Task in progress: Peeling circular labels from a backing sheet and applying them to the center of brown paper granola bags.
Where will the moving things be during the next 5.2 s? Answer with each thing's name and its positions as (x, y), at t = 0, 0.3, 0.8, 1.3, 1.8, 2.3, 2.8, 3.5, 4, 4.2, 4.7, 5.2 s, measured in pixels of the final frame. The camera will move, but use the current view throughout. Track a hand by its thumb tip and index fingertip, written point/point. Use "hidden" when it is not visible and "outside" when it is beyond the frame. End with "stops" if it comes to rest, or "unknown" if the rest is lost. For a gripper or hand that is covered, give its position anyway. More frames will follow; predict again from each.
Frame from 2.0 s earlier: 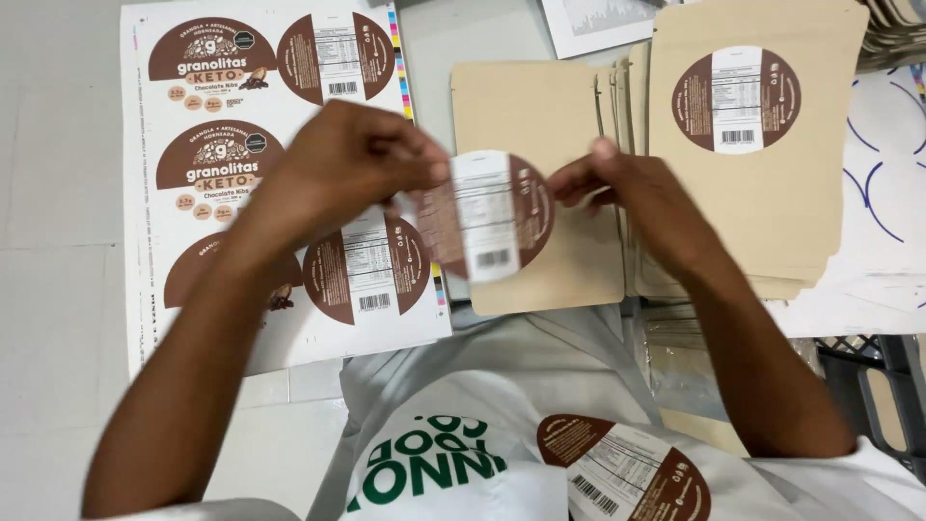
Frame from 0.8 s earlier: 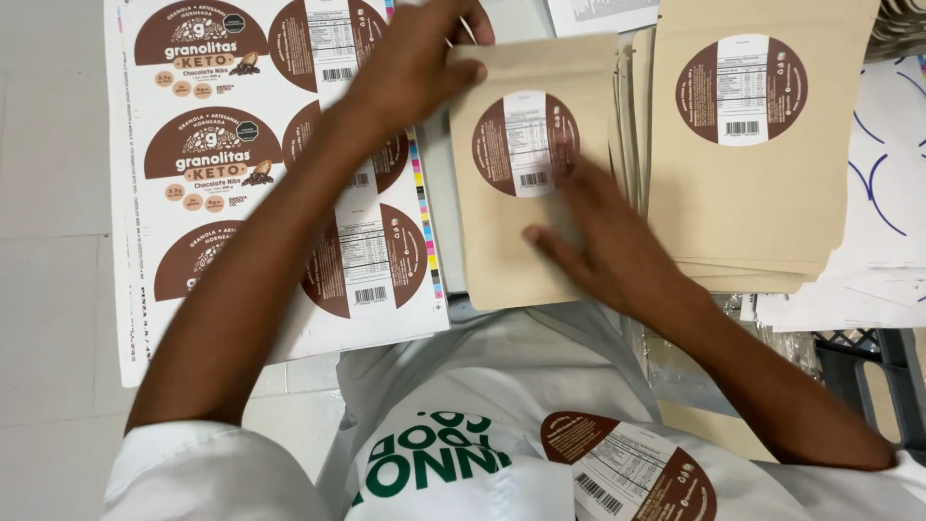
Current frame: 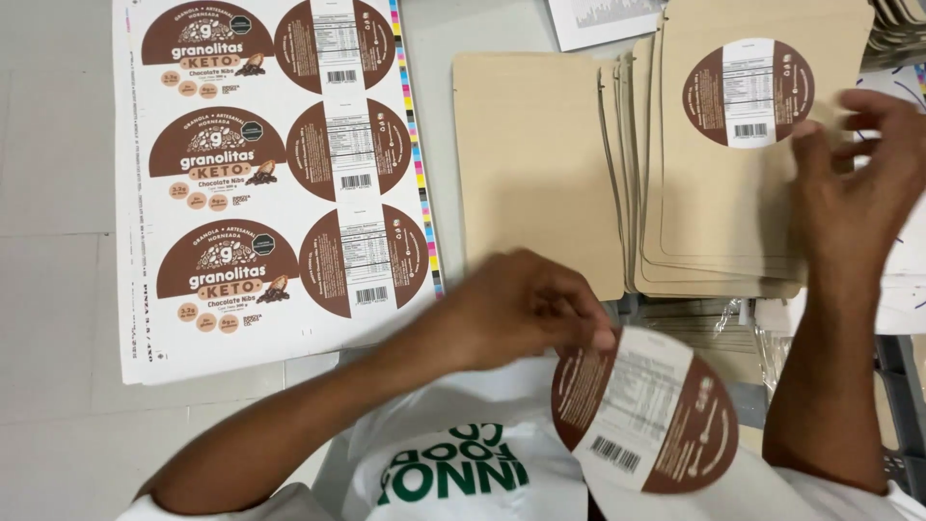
round brown nutrition label: (644, 410) (555, 203) (531, 159) (529, 161) (704, 90) (755, 114) stops
round brown nutrition label: (363, 259) (363, 259) (363, 259) (363, 259) (363, 259) (363, 259) (363, 259) (369, 270) (382, 240) (307, 163) (643, 452) (643, 452)
round brown nutrition label: (349, 151) (349, 151) (349, 151) (349, 151) (349, 151) (349, 151) (349, 151) (349, 151) (349, 151) (349, 151) (349, 151) (437, 175)
printed label backing sheet: (275, 171) (275, 171) (275, 171) (275, 171) (275, 171) (279, 181) (264, 183) (286, 193) (306, 186) (350, 196) (346, 192) (374, 222)
brown paper bag: (535, 177) (535, 177) (535, 177) (534, 184) (704, 137) (751, 151) stops
left hand: (609, 345)/(610, 346) (523, 160)/(522, 170) (488, 137)/(499, 108) (482, 108)/(480, 82) (453, 259)/(426, 151) (413, 341)/(414, 280) (412, 326)/(417, 304) (396, 298)/(406, 282) (342, 251)/(349, 251) (271, 224)/(278, 232) (499, 215)/(483, 143) (455, 190)/(467, 192)
right hand: (804, 131)/(832, 104) (637, 147)/(606, 184) (555, 115)/(569, 123) (493, 225)/(486, 167) (779, 141)/(798, 154) (602, 196)/(606, 173) (447, 281)/(432, 297) (434, 304)/(414, 292) (440, 274)/(446, 280) (515, 260)/(510, 267) (479, 182)/(465, 167) (482, 201)/(465, 178)

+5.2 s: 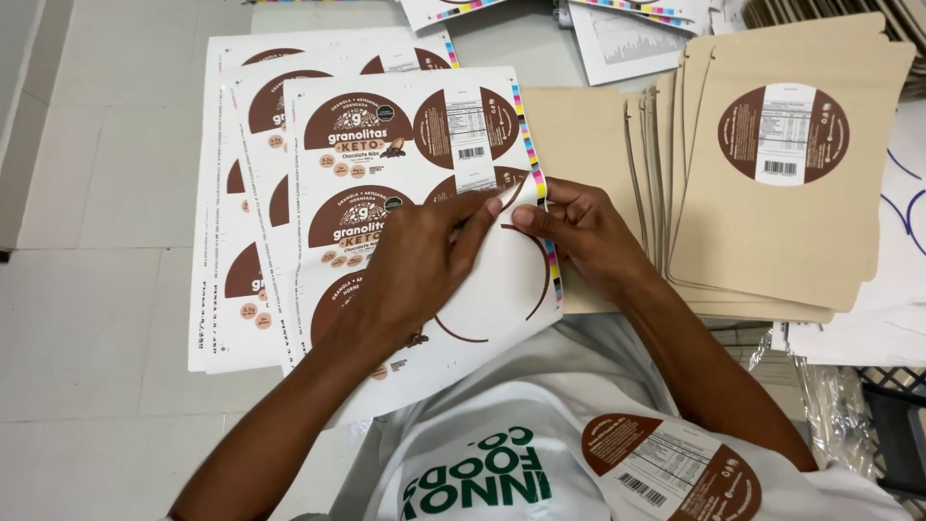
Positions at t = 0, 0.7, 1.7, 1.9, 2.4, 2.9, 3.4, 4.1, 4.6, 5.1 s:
round brown nutrition label: (475, 191) (470, 478) stops
round brown nutrition label: (466, 127) (466, 127) (485, 100) (479, 79) (300, 25) (624, 128) (578, 190) (562, 182) (564, 180) (619, 150)
printed label backing sheet: (417, 232) (448, 230) (452, 233) (452, 225) (458, 23) hidden hidden hidden hidden hidden
printed label backing sheet: (268, 224) (268, 224) (268, 224) (268, 224) (268, 224) (370, 198) (339, 192) stops
brown paper bag: (590, 181) (590, 181) (590, 181) (590, 181) (590, 181) (590, 181) (590, 181) (590, 181) (573, 195) (624, 171)
left hand: (491, 203)/(501, 206) (440, 407)/(500, 300) (499, 150)/(498, 125) (448, 90)/(449, 79) outside/(229, 39) (552, 265)/(543, 215) (541, 156)/(524, 171) (538, 147)/(529, 102) (532, 140)/(534, 105) (482, 196)/(467, 175)
right hand: (516, 216)/(500, 195) (539, 173)/(518, 147) (523, 168)/(508, 151) (525, 177)/(598, 185) outside (662, 111)/(644, 141) (615, 165)/(619, 208) (588, 155)/(628, 170) (560, 244)/(573, 183) (674, 194)/(695, 179)

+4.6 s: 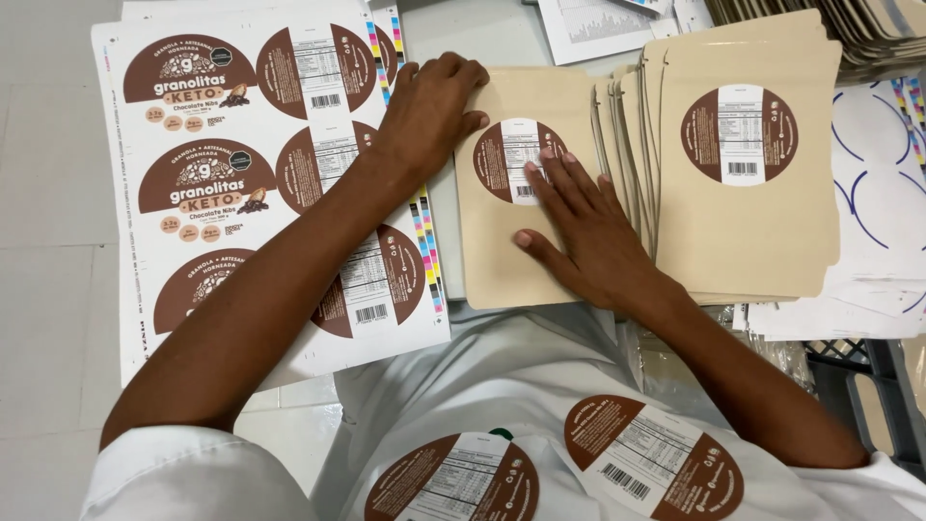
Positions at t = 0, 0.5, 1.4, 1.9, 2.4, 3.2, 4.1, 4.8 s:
round brown nutrition label: (653, 457) (653, 457) (653, 457) (653, 457) (653, 457) (653, 457) (533, 168) (537, 163)
round brown nutrition label: (451, 483) (451, 483) (386, 408) (526, 168) (520, 159) (649, 87) (725, 135) (725, 135)
round brown nutrition label: (519, 161) (575, 125) (706, 137) (709, 138) (709, 138) hidden hidden hidden
brown paper bag: (531, 187) (581, 154) (724, 175) (727, 177) (727, 177) hidden hidden hidden
brown paper bag: hidden hidden (538, 188) (538, 188) (538, 188) (657, 133) (737, 174) (737, 174)
left hand: (483, 118)/(481, 79) (431, 193)/(412, 172) (344, 311)/(365, 307) (504, 113)/(489, 124) (491, 112)/(479, 77) (596, 263)/(557, 257) (490, 122)/(482, 130) (485, 109)/(482, 77)
right hand: (521, 233)/(530, 164) (634, 172)/(653, 154) (684, 162)/(738, 113) (568, 130)/(583, 165) (547, 126)/(574, 116) (723, 137)/(742, 125) (565, 130)/(572, 151) (501, 233)/(487, 180)

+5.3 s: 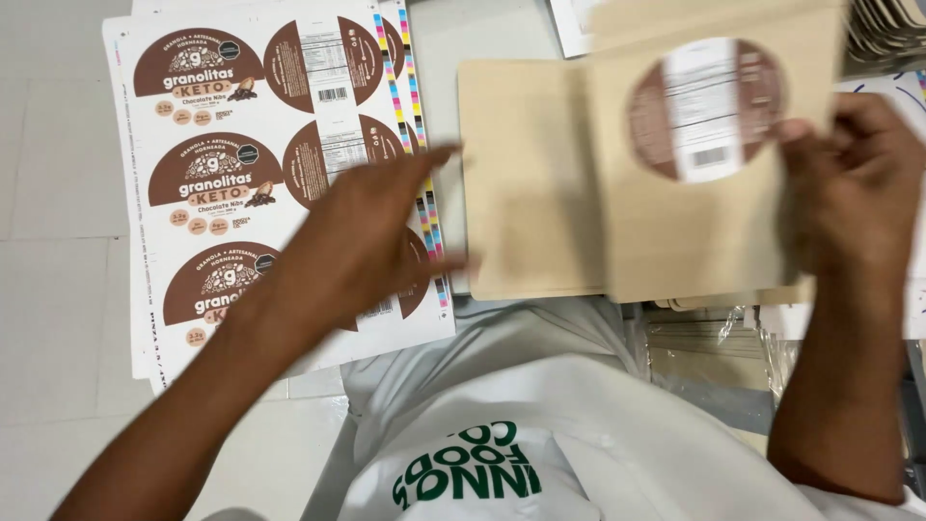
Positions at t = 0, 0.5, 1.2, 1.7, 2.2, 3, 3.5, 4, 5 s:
round brown nutrition label: (705, 110) (735, 124) stops
round brown nutrition label: (383, 282) (383, 282) (380, 285) outside outside stops
round brown nutrition label: (343, 159) (343, 159) (343, 159) (343, 159) (376, 157) outside (441, 507) stops
round brown nutrition label: (323, 64) (323, 64) (323, 64) (323, 64) (323, 64) (323, 64) (430, 96) (126, 25) (516, 186)
printed label backing sheet: (281, 181) (270, 195) (312, 199) (325, 183) (331, 205) (397, 218) (380, 244) (375, 194) hidden
brown paper bag: (705, 149) (740, 156) stops
left hand: (468, 270)/(452, 149) (423, 325)/(420, 307) (402, 296)/(416, 279) (604, 498)/outside (439, 187)/(425, 144) outside/(466, 496) (432, 156)/(439, 127) outside (472, 160)/(458, 168)
right hand: (776, 126)/(806, 114) (556, 204)/(531, 232) (464, 301)/(443, 290) (513, 197)/(496, 203) (437, 174)/(421, 157) (513, 158)/(506, 164) (461, 167)/(446, 135) (480, 122)/(496, 149) (557, 144)/(554, 192)

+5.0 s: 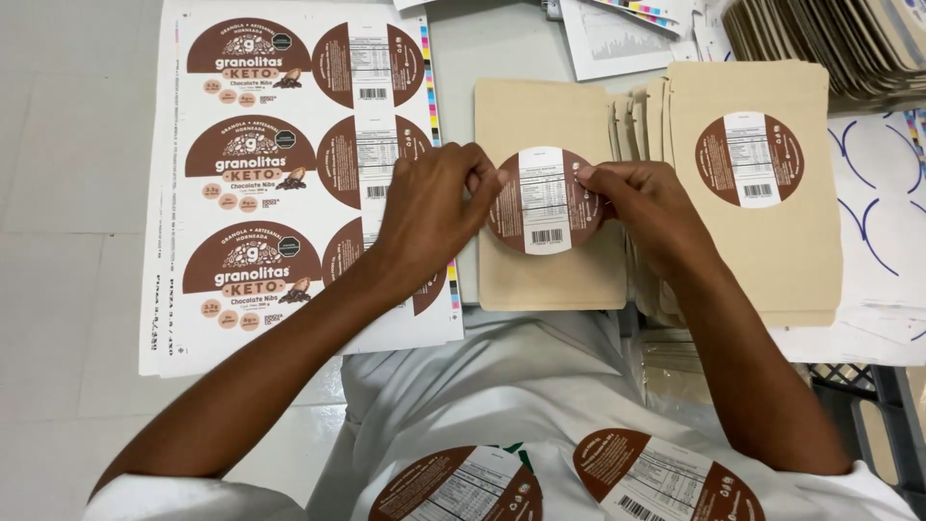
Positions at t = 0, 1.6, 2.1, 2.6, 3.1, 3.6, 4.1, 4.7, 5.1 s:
round brown nutrition label: (668, 480) (668, 480) (668, 480) (668, 480) (668, 480) (668, 480) (668, 480) (690, 433) (564, 191)
round brown nutrition label: (456, 491) (456, 491) (466, 497) (413, 228) (537, 169) (527, 170) (401, 104) hidden hidden
round brown nutrition label: (544, 200) hidden (351, 151) (351, 151) (351, 151) (351, 151) (351, 151) hidden hidden
brown paper bag: (548, 195) hidden (340, 180) stops
brown paper bag: hidden (549, 198) (549, 198) (549, 198) (549, 198) (546, 200) (408, 143) (358, 177) (358, 177)
right hand: (583, 166)/(577, 210) (494, 296)/(490, 288) (495, 271)/(492, 217) (524, 231)/(495, 223) (574, 135)/(585, 162) (522, 170)/(522, 132) (604, 203)/(591, 192) (576, 217)/(564, 228) (590, 155)/(607, 200)

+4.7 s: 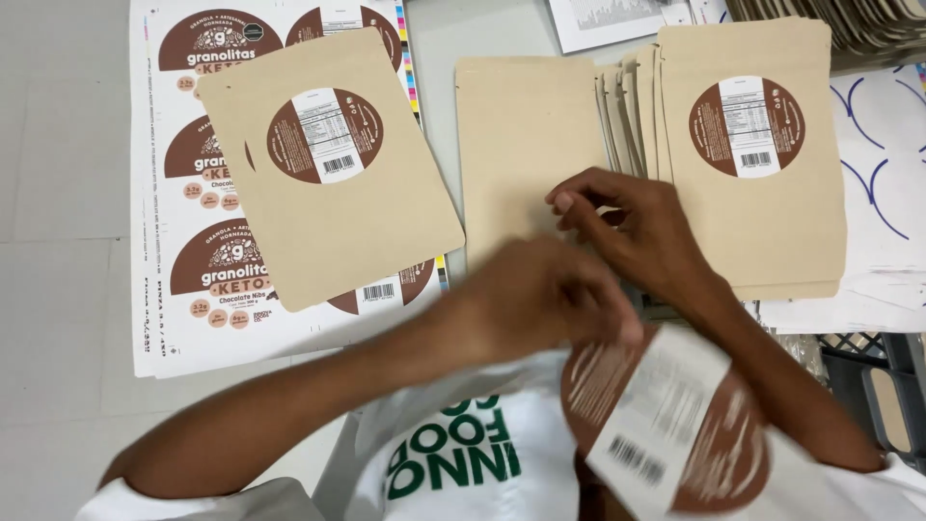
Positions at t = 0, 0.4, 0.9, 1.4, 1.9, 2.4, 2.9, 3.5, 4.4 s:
round brown nutrition label: (666, 420) (545, 171) (530, 152) (529, 143) (369, 140) (359, 114) (534, 113) (733, 112) (733, 112)
round brown nutrition label: (380, 287) (380, 287) (380, 287) (380, 287) (380, 287) (380, 287) (380, 287) (381, 233) (591, 279)
printed label backing sheet: (289, 177) (289, 177) (289, 177) (289, 177) (289, 177) (289, 177) (295, 179) (301, 168) (369, 172)
brown paper bag: (224, 130) (224, 130) (224, 130) (224, 130) (275, 177) (380, 155) hidden hidden hidden
brown paper bag: (340, 168) (340, 168) (340, 168) (340, 168) (313, 169) (386, 151) hidden hidden hidden
brown paper bag: (532, 171) (532, 171) (532, 171) (541, 174) (385, 174) (379, 146) (547, 144) (740, 141) (740, 141)
left hand: (619, 328)/(634, 345) (508, 118)/(495, 139) (500, 109)/(487, 93) (499, 65)/(489, 50) (263, 111)/(215, 90) (277, 105)/(234, 59) (452, 343)/(431, 225) (446, 301)/(422, 255) (553, 347)/(539, 373)
right hand: (564, 197)/(553, 208) (578, 132)/(598, 177) (550, 117)/(576, 134) (534, 202)/(558, 140) (448, 137)/(455, 103) (467, 126)/(467, 72) unknown

